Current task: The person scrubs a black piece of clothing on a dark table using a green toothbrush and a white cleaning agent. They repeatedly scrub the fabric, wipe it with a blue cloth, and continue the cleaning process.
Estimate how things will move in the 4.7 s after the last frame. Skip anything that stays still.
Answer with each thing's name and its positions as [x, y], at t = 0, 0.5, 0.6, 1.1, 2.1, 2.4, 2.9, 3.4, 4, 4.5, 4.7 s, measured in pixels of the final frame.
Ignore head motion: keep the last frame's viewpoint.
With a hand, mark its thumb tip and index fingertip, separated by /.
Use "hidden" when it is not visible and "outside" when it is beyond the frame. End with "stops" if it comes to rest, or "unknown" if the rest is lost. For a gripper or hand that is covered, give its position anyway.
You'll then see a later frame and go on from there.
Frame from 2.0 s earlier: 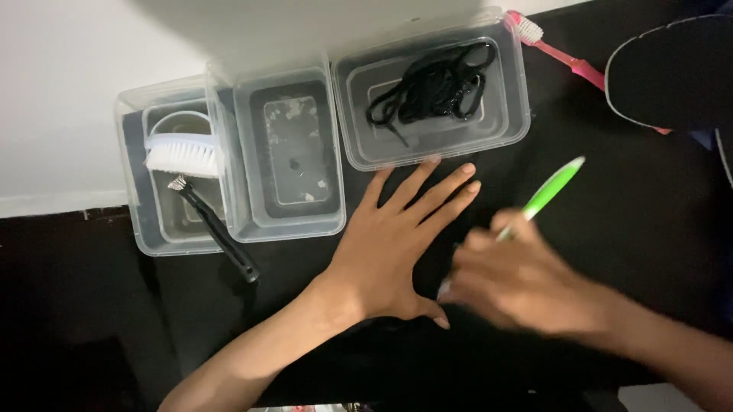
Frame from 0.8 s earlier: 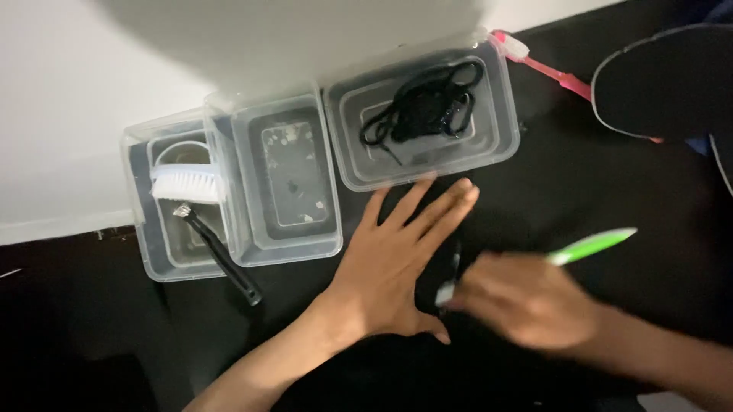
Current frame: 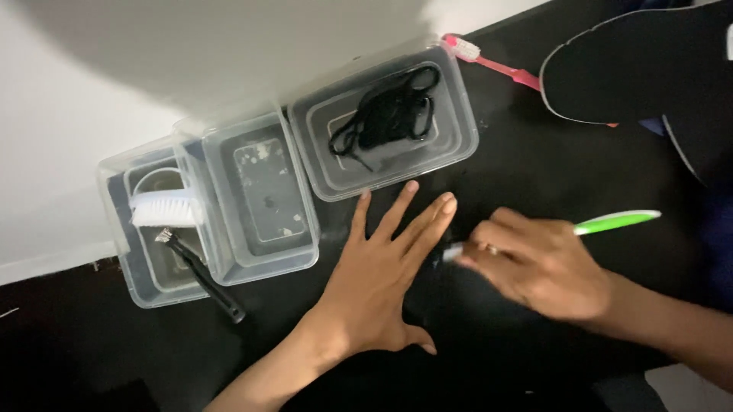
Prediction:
green and white toothbrush: [564, 232] [527, 282] [528, 269] [534, 255] [529, 220] [554, 196] [575, 180] [524, 228] [582, 195] [592, 185] [531, 269]
black shoelace: [436, 265] [440, 265] [440, 268] hidden hidden hidden [442, 244] [441, 248] [439, 253] [449, 256] [458, 236]
right hand: [452, 267]/[471, 268] [447, 320]/[449, 316] [444, 314]/[449, 307] [442, 297]/[433, 291] [466, 246]/[444, 257] [471, 218]/[453, 229] [467, 203]/[463, 206] [442, 273]/[446, 265] [475, 219]/[468, 213] [483, 208]/[478, 204] [447, 301]/[444, 294]

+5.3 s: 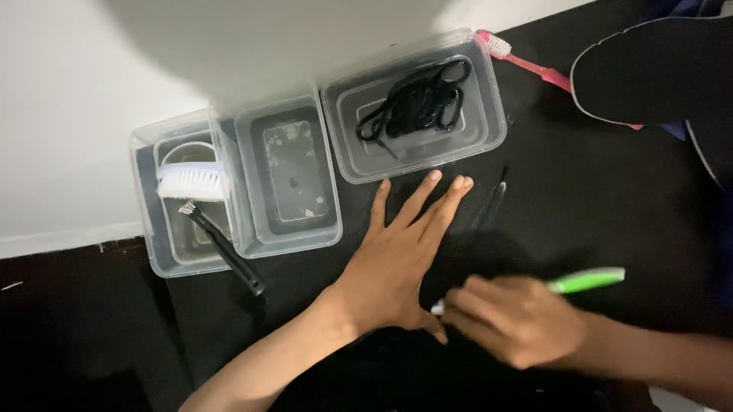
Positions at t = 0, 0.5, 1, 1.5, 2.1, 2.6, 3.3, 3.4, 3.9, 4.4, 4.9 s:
green and white toothbrush: [543, 288] [542, 291] [622, 206] [606, 198] [593, 222] [564, 221] [590, 199] [588, 206] [530, 270] [519, 210] [545, 200]
black shoelace: [472, 243] [476, 243] [473, 252] [451, 267] [450, 265] hidden hidden hidden hidden hidden [454, 277]
left hand: [442, 350]/[462, 186] [444, 346]/[463, 185] [448, 343]/[476, 194] [450, 319]/[489, 210] [446, 341]/[473, 189] [443, 344]/[471, 187] [442, 345]/[471, 186] [442, 345]/[470, 186] [442, 345]/[473, 190] [455, 344]/[472, 191] [468, 347]/[486, 190]
right hand: [448, 309]/[458, 300] [462, 307]/[460, 299] [520, 180]/[521, 172] [516, 225]/[500, 217] [475, 253]/[475, 248] [463, 254]/[473, 249] [475, 219]/[475, 212] [472, 230]/[480, 230] [447, 304]/[450, 303] [459, 264]/[455, 272] [461, 266]/[477, 264]

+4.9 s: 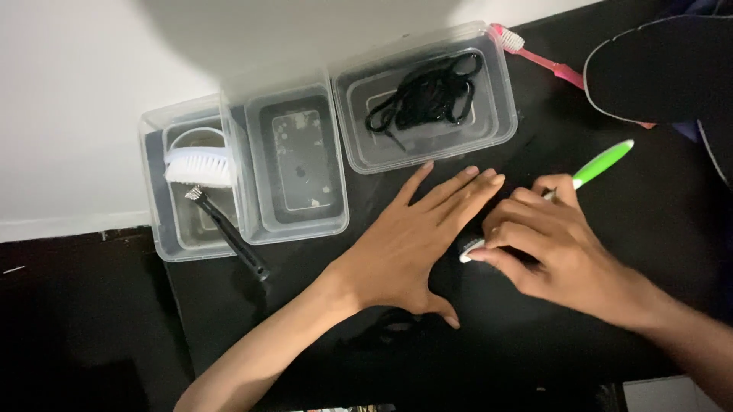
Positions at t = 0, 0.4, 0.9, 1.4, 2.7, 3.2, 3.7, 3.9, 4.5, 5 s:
green and white toothbrush: [554, 193] [625, 158] [661, 157] [564, 181] [562, 208] [545, 203] [526, 234] [570, 192] [549, 202] [579, 187]
black shoelace: [460, 269] [475, 243] [476, 245] hidden hidden hidden [469, 248] [461, 262] [463, 254] [462, 260]
left hand: [472, 339]/[495, 183] [472, 325]/[490, 177] [484, 311]/[508, 198] [470, 297]/[488, 228] [445, 327]/[492, 206] stops
right hand: [468, 259]/[484, 257] [498, 196]/[522, 200] [523, 192]/[538, 206] [490, 240]/[494, 240] [472, 264]/[466, 270] [462, 263]/[468, 270] [469, 284]/[466, 289] [488, 258]/[486, 263] [491, 251]/[485, 259] [489, 237]/[491, 241]

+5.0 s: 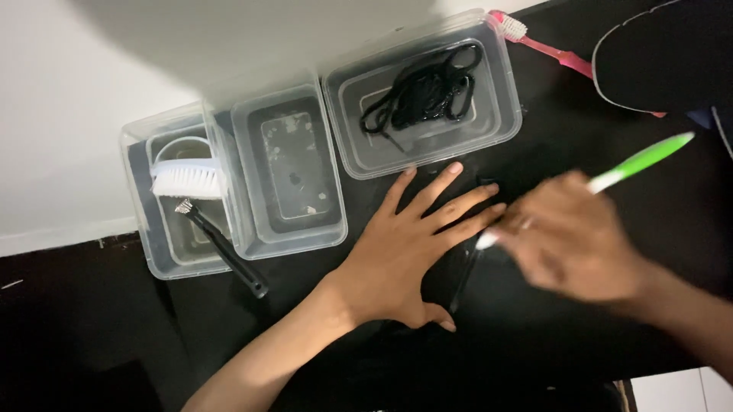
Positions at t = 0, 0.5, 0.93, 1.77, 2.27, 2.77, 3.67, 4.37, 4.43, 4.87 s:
green and white toothbrush: [590, 188] [536, 235] [533, 244] [535, 234] [579, 187] [607, 174] [545, 227] [585, 199] [545, 223] [522, 239]
black shoelace: [467, 265] [474, 251] [474, 249] [472, 247] [463, 267] [467, 260] [467, 252] [460, 264] [466, 250] [468, 248]
right hand: [495, 242]/[498, 246] [470, 285]/[478, 288] [460, 307]/[465, 307] [459, 287]/[477, 289] [483, 244]/[507, 251] [493, 223]/[501, 223] [472, 278]/[472, 276] [476, 245]/[478, 246] [464, 273]/[463, 280] [471, 292]/[458, 297]

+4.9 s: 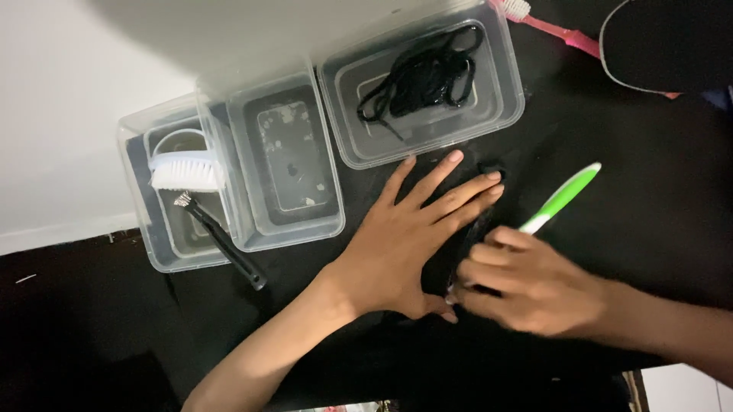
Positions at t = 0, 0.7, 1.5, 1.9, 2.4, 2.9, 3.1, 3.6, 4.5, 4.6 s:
green and white toothbrush: [528, 229] [524, 232] [530, 227] [543, 219] [610, 167] [582, 206] [557, 201] [630, 166] [579, 239] [548, 257]
right hand: [474, 283]/[461, 289] [466, 285]/[468, 290] [468, 286]/[470, 288] [475, 275]/[480, 279] [503, 227]/[509, 236] [494, 254]/[498, 269] [487, 262]/[486, 265] [510, 224]/[508, 225] [480, 270]/[484, 263] [470, 296]/[478, 297]

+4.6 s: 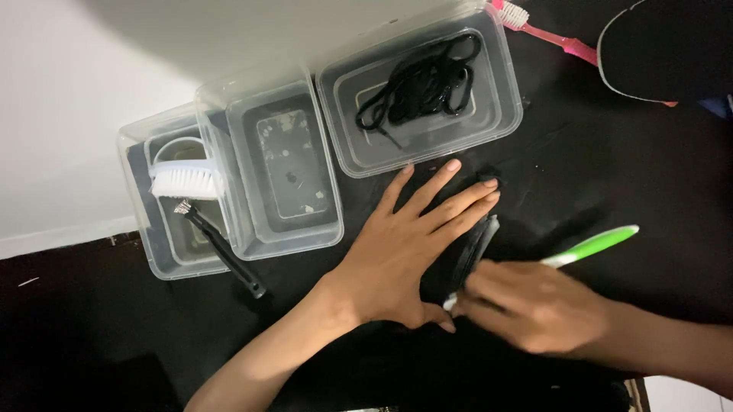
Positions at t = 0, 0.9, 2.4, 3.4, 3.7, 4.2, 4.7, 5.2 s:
green and white toothbrush: [546, 264] [594, 226] [558, 221] [557, 252] [628, 198] [608, 213] [555, 262] [553, 263]
right hand: [468, 304]/[476, 304] [471, 262]/[490, 256] [476, 269]/[477, 275] [469, 289]/[476, 283] [495, 232]/[503, 220] [498, 244]/[492, 244] [464, 294]/[474, 295] [461, 304]/[472, 301]

